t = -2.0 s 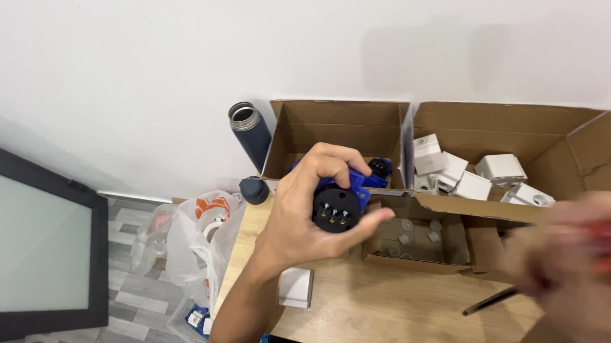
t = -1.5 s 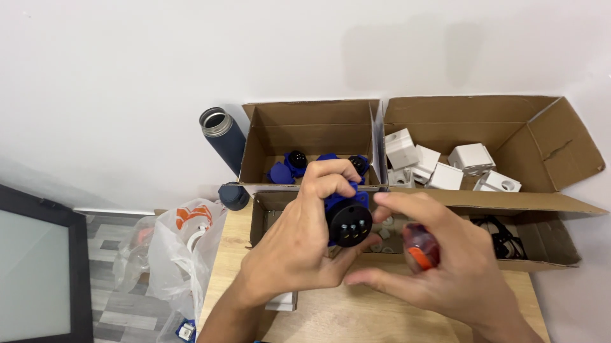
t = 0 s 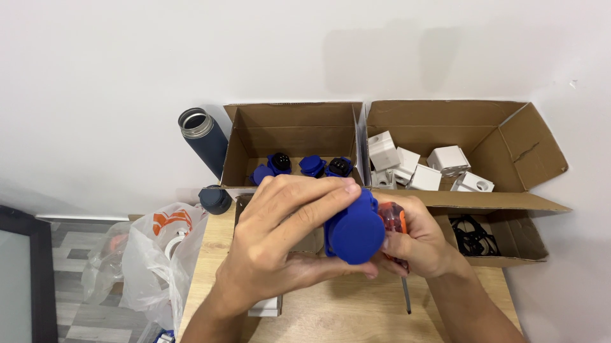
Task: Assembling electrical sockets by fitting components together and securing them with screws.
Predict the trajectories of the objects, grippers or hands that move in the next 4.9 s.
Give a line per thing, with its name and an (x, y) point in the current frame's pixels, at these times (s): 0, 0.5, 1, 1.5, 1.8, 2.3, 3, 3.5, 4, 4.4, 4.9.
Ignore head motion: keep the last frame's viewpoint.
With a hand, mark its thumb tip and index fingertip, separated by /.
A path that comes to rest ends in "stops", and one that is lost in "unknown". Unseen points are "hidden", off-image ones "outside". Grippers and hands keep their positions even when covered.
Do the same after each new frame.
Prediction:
blue socket with flip lid: (354, 229) (357, 236) (312, 237) (311, 217) (311, 218) (330, 229) (354, 211) (347, 238) (346, 229) (302, 148) (295, 157)
orange-handled screwdriver: (396, 243) (400, 239) (359, 247) (353, 239) (352, 240) (372, 233) (409, 254) (439, 272) (434, 253) (390, 216) (277, 295)
left hand: (378, 271)/(353, 189) (378, 272)/(358, 199) (323, 205)/(315, 198) (311, 160)/(284, 200) (316, 170)/(313, 189) (346, 258)/(327, 200) (349, 225)/(344, 186) (344, 258)/(345, 197) (343, 268)/(341, 185) (309, 176)/(300, 120) (297, 156)/(284, 123)
right hand: (377, 239)/(346, 222) (377, 249)/(359, 241) (331, 253)/(321, 254) (330, 241)/(328, 248) (325, 242)/(327, 249) (351, 246)/(335, 231) (346, 237)/(380, 197) (389, 254)/(387, 218) (388, 240)/(381, 203) (352, 208)/(348, 181) (270, 319)/(258, 272)

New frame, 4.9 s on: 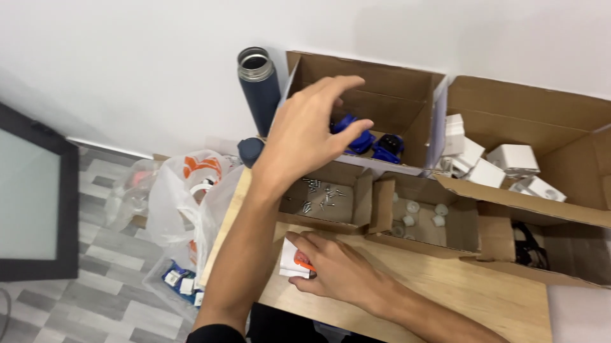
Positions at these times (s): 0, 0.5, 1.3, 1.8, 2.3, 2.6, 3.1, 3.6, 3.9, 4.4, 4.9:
white plastic socket housing: (294, 259) (431, 223) (444, 179) (439, 180) (459, 186) (461, 186) (440, 221) (446, 230) (452, 227) (438, 215) (422, 173)
orange-handled screwdriver: (305, 262) (501, 233) (545, 225) (536, 224) (567, 232) (579, 232) (566, 232) (579, 244) (590, 250) (577, 305) outside
left hand: (369, 122)/(361, 81) (418, 195)/(438, 132) (454, 214)/(461, 147) (444, 196)/(479, 147) (458, 234)/(481, 155) (449, 218)/(471, 146) (454, 287)/(488, 180) (456, 304)/(500, 189) (458, 297)/(507, 187) (480, 259)/(487, 154) (459, 227)/(469, 118)
right hand: (295, 283)/(290, 235) (442, 258)/(442, 173) (470, 232)/(501, 140) (462, 228)/(496, 143) (488, 233)/(523, 158) (517, 231)/(527, 166) (536, 231)/(499, 175) (547, 254)/(514, 186) (546, 264)/(531, 190) (484, 262)/(520, 244) (581, 310)/outside

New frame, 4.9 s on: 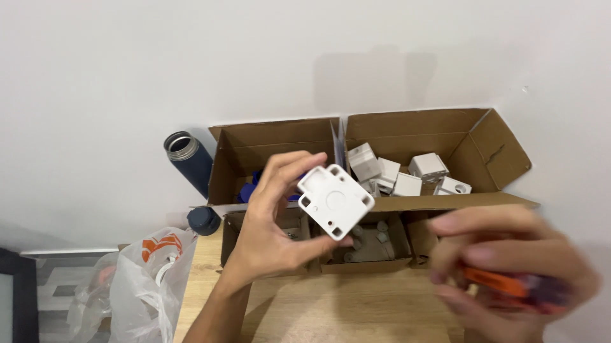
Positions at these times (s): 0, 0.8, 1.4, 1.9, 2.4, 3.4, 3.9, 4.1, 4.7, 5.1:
white plastic socket housing: (335, 201) (405, 165) (439, 167) stops
orange-handled screwdriver: (501, 287) outside outside outside (329, 250) hidden hidden hidden (313, 315) (360, 293)
assembled white and blue socket: hidden hidden hidden hidden outside outside outside outside outside (255, 320)
small white threaded plug: hidden hidden hidden hidden hidden hidden hidden hidden outside (271, 316)
left hand: (348, 242)/(322, 157) (413, 186)/(435, 138) (431, 178)/(458, 165) outside outside outside outside outside outside (297, 337)/(267, 298)
right hand: (442, 283)/(473, 251) outside outside outside/(406, 310) (354, 232)/(335, 229) unknown

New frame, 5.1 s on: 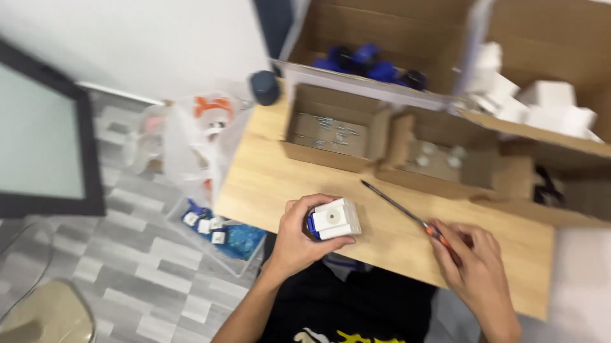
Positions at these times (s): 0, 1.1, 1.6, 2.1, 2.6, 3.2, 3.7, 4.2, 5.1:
orange-handled screwdriver: (425, 226) (438, 216) stops
assembled white and blue socket: (332, 220) (349, 205) (359, 210) stops
small white threaded plug: (332, 217) hidden (380, 228) stops
left hand: (352, 241)/(331, 201) (377, 242)/(373, 204) stops
right hand: (435, 243)/(437, 222) (370, 227)/(369, 221) (376, 234)/(375, 212) (377, 235)/(379, 218) (378, 237)/(381, 214) (369, 233)/(369, 219) (375, 235)/(372, 219) (377, 231)/(375, 219) (380, 235)/(375, 220)

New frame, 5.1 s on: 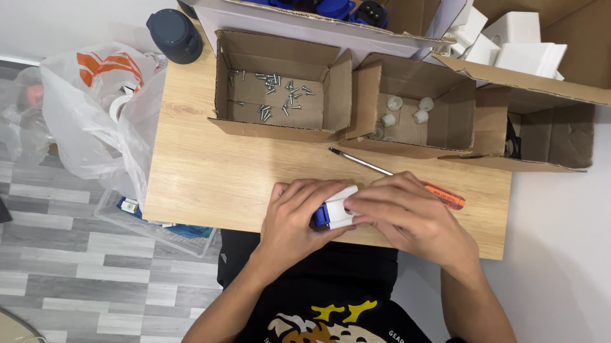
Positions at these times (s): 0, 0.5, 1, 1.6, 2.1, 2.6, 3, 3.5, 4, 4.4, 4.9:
orange-handled screwdriver: (415, 184) (415, 184) (415, 184) (415, 184) (415, 184) (415, 184) (415, 184) (415, 184) (409, 181) (411, 211) (389, 254)
assembled white and blue socket: (336, 209) (340, 208) (340, 208) (341, 208) (341, 208) (341, 209) (347, 212) (343, 209) (313, 184) stops
small white threaded plug: (350, 205) (369, 203) (371, 205) (376, 210) (374, 210) (385, 194) (394, 189) (417, 109) stops
left hand: (352, 223)/(347, 184) (349, 223)/(348, 184) (352, 223)/(351, 183) (350, 225)/(349, 183) (351, 225)/(351, 183) (350, 227)/(347, 184) (329, 236)/(359, 196) (349, 237)/(354, 203) (337, 204)/(316, 172) (315, 209)/(320, 160) (328, 202)/(329, 175)
right hand: (357, 219)/(350, 205) (374, 210)/(375, 191) (366, 213)/(380, 196) (361, 222)/(374, 198) (362, 223)/(376, 195) (390, 203)/(394, 177) (402, 198)/(401, 179) (439, 183)/(461, 173) (405, 189)/(416, 178) (413, 220)/(418, 214) (395, 273)/(403, 253)

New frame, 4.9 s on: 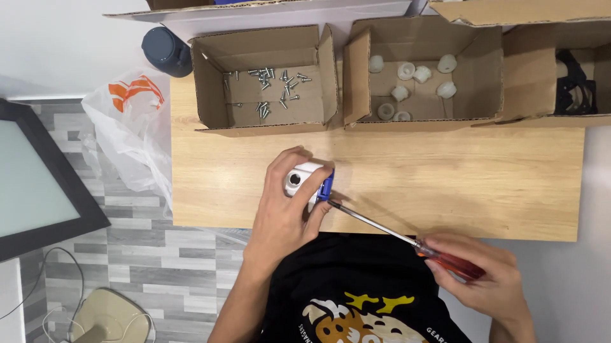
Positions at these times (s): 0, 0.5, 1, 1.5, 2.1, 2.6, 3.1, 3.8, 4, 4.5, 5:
orange-handled screwdriver: (416, 244) (411, 244) (407, 247) (417, 230) (416, 230) (417, 230) (415, 229) (418, 227) (417, 229) (420, 225) (421, 226)
right hand: (426, 264)/(431, 242) (424, 264)/(425, 243) (433, 261)/(409, 239) (472, 230)/(455, 216) (443, 258)/(448, 251) (446, 254)/(452, 228) (471, 232)/(452, 231) (464, 249)/(457, 207) (456, 236)/(451, 221) (451, 251)/(461, 259) (453, 247)/(461, 236)

